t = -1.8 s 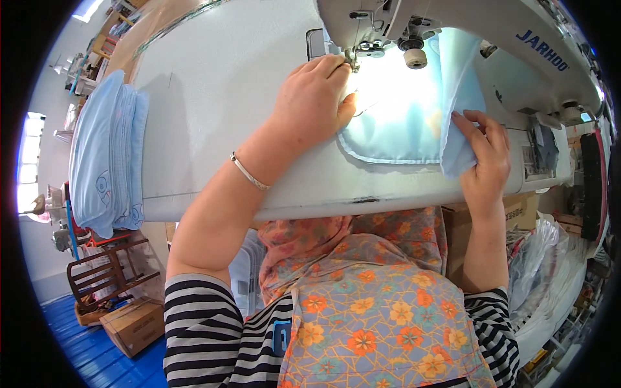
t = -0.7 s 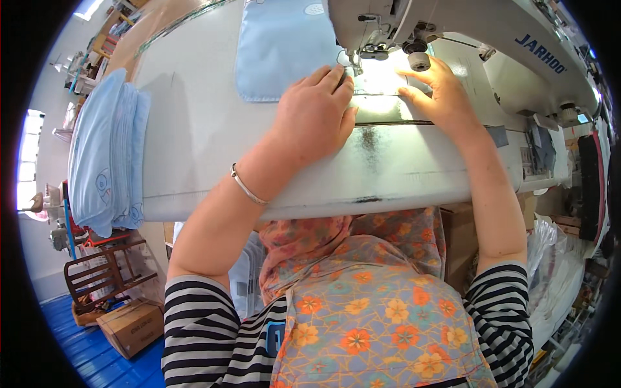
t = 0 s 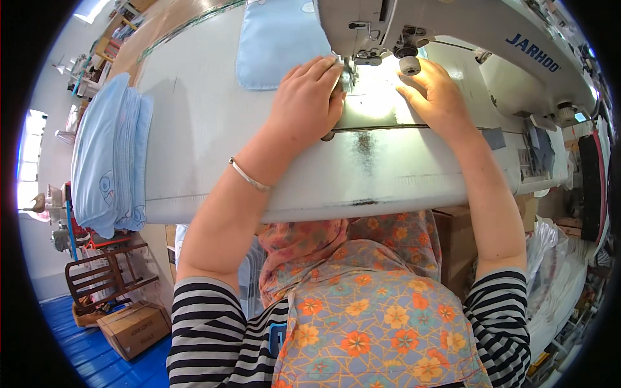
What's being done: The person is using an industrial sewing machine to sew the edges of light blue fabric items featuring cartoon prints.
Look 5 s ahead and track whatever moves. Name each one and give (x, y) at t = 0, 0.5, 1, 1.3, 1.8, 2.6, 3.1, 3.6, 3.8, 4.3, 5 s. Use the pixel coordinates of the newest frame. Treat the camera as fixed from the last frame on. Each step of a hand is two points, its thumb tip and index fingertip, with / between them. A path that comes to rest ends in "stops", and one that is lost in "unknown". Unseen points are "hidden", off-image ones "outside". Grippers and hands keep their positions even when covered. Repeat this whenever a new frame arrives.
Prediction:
light blue cartoon pillowcase: (301, 41) (292, 35) (225, 81) (216, 225) (197, 282) (182, 255) stops
light blue cartoon pillowcase: (98, 150) (98, 150) (98, 150) (98, 150) (93, 165) (86, 187) (149, 136) (241, 155) (245, 149) (244, 152) (247, 134)
small gray fabric label: (493, 138) (493, 138) (493, 138) (493, 138) (493, 138) (493, 138) (493, 138) (474, 120) (444, 122) (359, 133) hidden
left hand: (338, 90)/(338, 68) (323, 78)/(335, 64) (260, 109)/(262, 104) (237, 293)/(234, 280) (235, 300)/(226, 289) (130, 181)/(110, 165) (170, 187)/(174, 156) (339, 147)/(335, 120) (330, 121)/(326, 104) (337, 120)/(339, 99) (343, 117)/(346, 97)
right hand: (403, 87)/(404, 73) (408, 86)/(408, 70) (421, 84)/(424, 58) (426, 71)/(420, 50) (427, 71)/(421, 57) (466, 121)/(455, 106) (504, 155)/(508, 141) (468, 126)/(465, 111) (367, 119)/(351, 105) (381, 157)/(366, 136) (372, 136)/(364, 130)

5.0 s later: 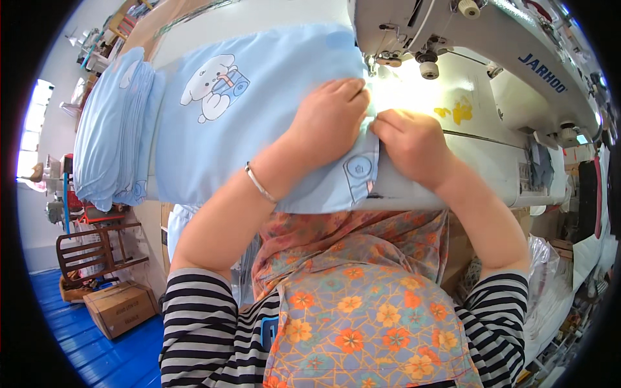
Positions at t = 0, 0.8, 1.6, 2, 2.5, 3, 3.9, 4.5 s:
light blue cartoon pillowcase: (264, 116) (272, 108) (281, 94) (282, 92) (274, 89) (341, 189) (361, 187) (448, 154)
small gray fabric label: hidden hidden hidden hidden hidden hidden (347, 58) (356, 79)
left hand: (357, 112)/(363, 93) (356, 103)/(364, 92) (352, 94)/(364, 82) (352, 92)/(362, 82) (355, 92)/(361, 84) (349, 94)/(359, 80) (365, 94)/(364, 78) (344, 120)/(350, 97)
right hand: (384, 133)/(377, 127) (390, 128)/(379, 118) (392, 122)/(380, 109) (392, 123)/(380, 110) (390, 122)/(380, 111) (439, 138)/(424, 127) (451, 145)/(440, 131) (560, 205)/(541, 166)

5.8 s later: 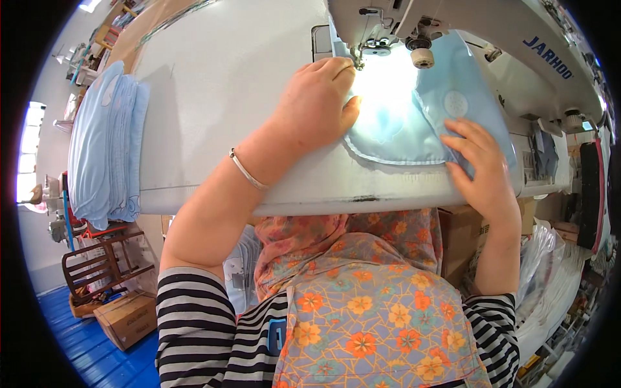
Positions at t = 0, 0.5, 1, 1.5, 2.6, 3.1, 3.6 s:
light blue cartoon pillowcase: (427, 102) (419, 91) (303, 35) (298, 14) (386, 47) (259, 136) (192, 268)
small gray fabric label: (339, 47) (334, 47) hidden hidden hidden (246, 216) (213, 293)
left hand: (355, 99)/(351, 75) (348, 87)/(342, 72) (358, 108)/(348, 75) (353, 93)/(350, 59) (306, 60)/(314, 47) (226, 216)/(231, 193) (216, 302)/(209, 291)
right hand: (459, 164)/(449, 138) (463, 141)/(449, 117) (423, 87)/(404, 67) (424, 80)/(415, 66) (398, 79)/(401, 60) (429, 75)/(423, 59) (435, 64)/(429, 51)

